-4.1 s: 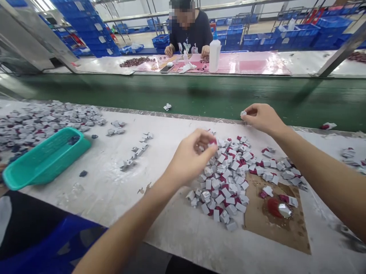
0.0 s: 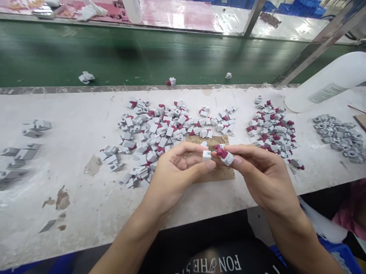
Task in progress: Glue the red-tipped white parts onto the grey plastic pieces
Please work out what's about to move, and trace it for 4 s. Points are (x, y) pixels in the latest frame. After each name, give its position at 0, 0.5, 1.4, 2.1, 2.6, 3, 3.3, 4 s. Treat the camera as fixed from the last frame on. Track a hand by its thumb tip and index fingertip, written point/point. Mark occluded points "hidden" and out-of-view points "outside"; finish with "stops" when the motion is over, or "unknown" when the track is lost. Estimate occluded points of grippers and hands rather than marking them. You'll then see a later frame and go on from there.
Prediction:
red-tipped white part: (225, 155) (211, 166) (98, 44) (81, 31) stops
grey plastic piece: (207, 155) (201, 166) (92, 45) (75, 32) stops
red-tipped white part: (172, 81) (172, 81) (136, 69) (190, 110) (238, 145) (223, 149) (218, 149) (195, 79)
grey plastic piece: hidden hidden hidden hidden outside (103, 126) (120, 120) (185, 103)
left hand: (223, 162)/(211, 152) (228, 189)/(210, 169) (126, 72)/(123, 69) (75, 116)/(72, 106) (26, 133)/(15, 134) (111, 134)/(102, 130) (130, 122)/(121, 125) (192, 106)/(190, 111)
right hand: (228, 157)/(224, 149) (214, 169)/(207, 164) (125, 70)/(131, 67) unknown

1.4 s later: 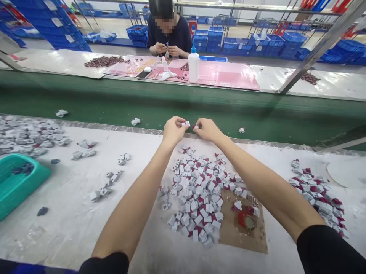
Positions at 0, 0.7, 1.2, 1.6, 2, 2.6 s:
red-tipped white part: (197, 126) (238, 172) (281, 221) (267, 229) (262, 227) (261, 195)
grey plastic piece: hidden hidden (118, 169) (178, 179) (192, 179) (246, 188)
left hand: (189, 126)/(187, 124) (158, 160)/(156, 151) (130, 166)/(126, 167) (181, 184)/(173, 176) (196, 181)/(187, 177) (250, 189)/(244, 187)

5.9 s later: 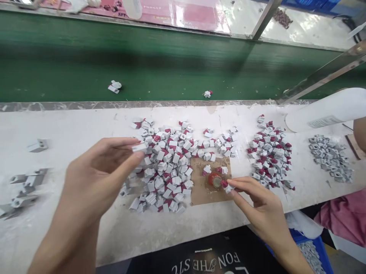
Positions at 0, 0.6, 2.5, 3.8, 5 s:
red-tipped white part: (227, 186) (221, 160) outside stops
grey plastic piece: (138, 148) (210, 156) outside stops
red-tipped white part: (208, 94) (208, 94) (230, 186) (233, 189) (234, 170)
grey plastic piece: (38, 145) (38, 145) (36, 150) (186, 165) (226, 173)
left hand: (152, 154)/(144, 145) (219, 165)/(216, 154) (51, 151)/(29, 152) (186, 169)/(184, 168) (228, 169)/(227, 165)
right hand: (231, 188)/(226, 182) (222, 162)/(222, 155) (233, 188)/(232, 183) (232, 188)/(227, 186) (234, 168)/(232, 162)

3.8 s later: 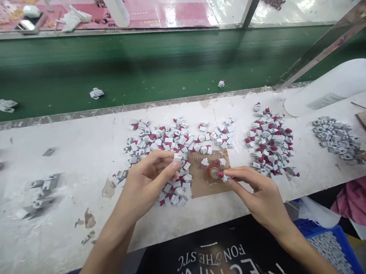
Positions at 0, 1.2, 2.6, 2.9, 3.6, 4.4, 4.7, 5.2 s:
red-tipped white part: (223, 176) (218, 155) (102, 92) stops
grey plastic piece: (178, 158) (202, 155) (98, 95) stops
red-tipped white part: (221, 84) (221, 84) hidden hidden (220, 177) (230, 161) (221, 159) (192, 131)
grey plastic piece: hidden hidden (34, 161) (62, 153) (145, 153) (208, 160) (207, 158) (181, 131)
left hand: (179, 162)/(178, 162) (217, 157)/(216, 154) (45, 164)/(41, 158) (75, 150)/(58, 155) (151, 155)/(143, 153) (224, 160)/(221, 154) (224, 160)/(224, 154) (193, 134)/(194, 129)
right hand: (228, 177)/(222, 176) (222, 156)/(221, 150) unknown

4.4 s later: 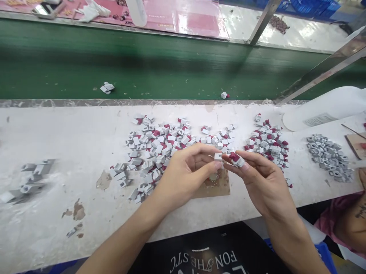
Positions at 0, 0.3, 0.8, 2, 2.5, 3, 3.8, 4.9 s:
red-tipped white part: (237, 160) (229, 158) (199, 130) (31, 84) stops
grey plastic piece: (218, 157) (218, 154) (191, 129) (140, 89) stops
red-tipped white part: (225, 95) (225, 95) (225, 95) hidden (222, 178) (221, 180) (244, 151) (182, 91)
grey plastic piece: hidden hidden hidden (10, 164) (98, 149) (108, 151) (229, 149) (178, 93)
red-tipped white part: hidden hidden (244, 91) (244, 91) (244, 91) (244, 91) (244, 91) (211, 95)
left hand: (227, 162)/(224, 156) (227, 162)/(226, 157) (199, 135)/(200, 130) (50, 160)/(43, 167) (110, 157)/(101, 152) (111, 157)/(106, 151) (233, 153)/(226, 150) (186, 88)/(180, 86)
right hand: (239, 162)/(236, 154) (230, 161)/(229, 153) (202, 127)/(198, 123) unknown

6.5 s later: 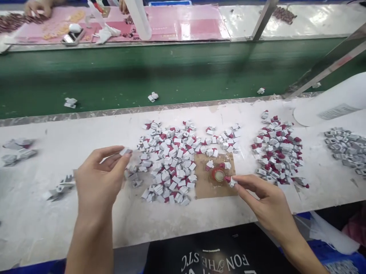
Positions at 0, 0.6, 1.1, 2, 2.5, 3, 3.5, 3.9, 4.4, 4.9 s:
red-tipped white part: (230, 181) (228, 179) (234, 152) (197, 91) (158, 91) stops
grey plastic piece: (125, 152) (136, 147) (218, 150) (194, 93) (154, 93) stops
red-tipped white part: (261, 91) (261, 91) (261, 91) (224, 94) (232, 121) (245, 164) (226, 178) (226, 178) (247, 156) (241, 159)
grey plastic piece: hidden hidden hidden hidden hidden (61, 179) (110, 164) (138, 155) (228, 152) (232, 157)
left hand: (134, 153)/(125, 148) (139, 151)/(133, 145) (227, 153)/(223, 148) (195, 96)/(198, 94) (152, 123)/(155, 115) (79, 173)/(71, 177) (118, 166)/(112, 161) (147, 158)/(138, 147) (238, 158)/(235, 152) (240, 160)/(241, 157)
right hand: (233, 183)/(230, 181) (232, 182)/(228, 180) (237, 153)/(232, 146) (224, 94)/(218, 85) unknown

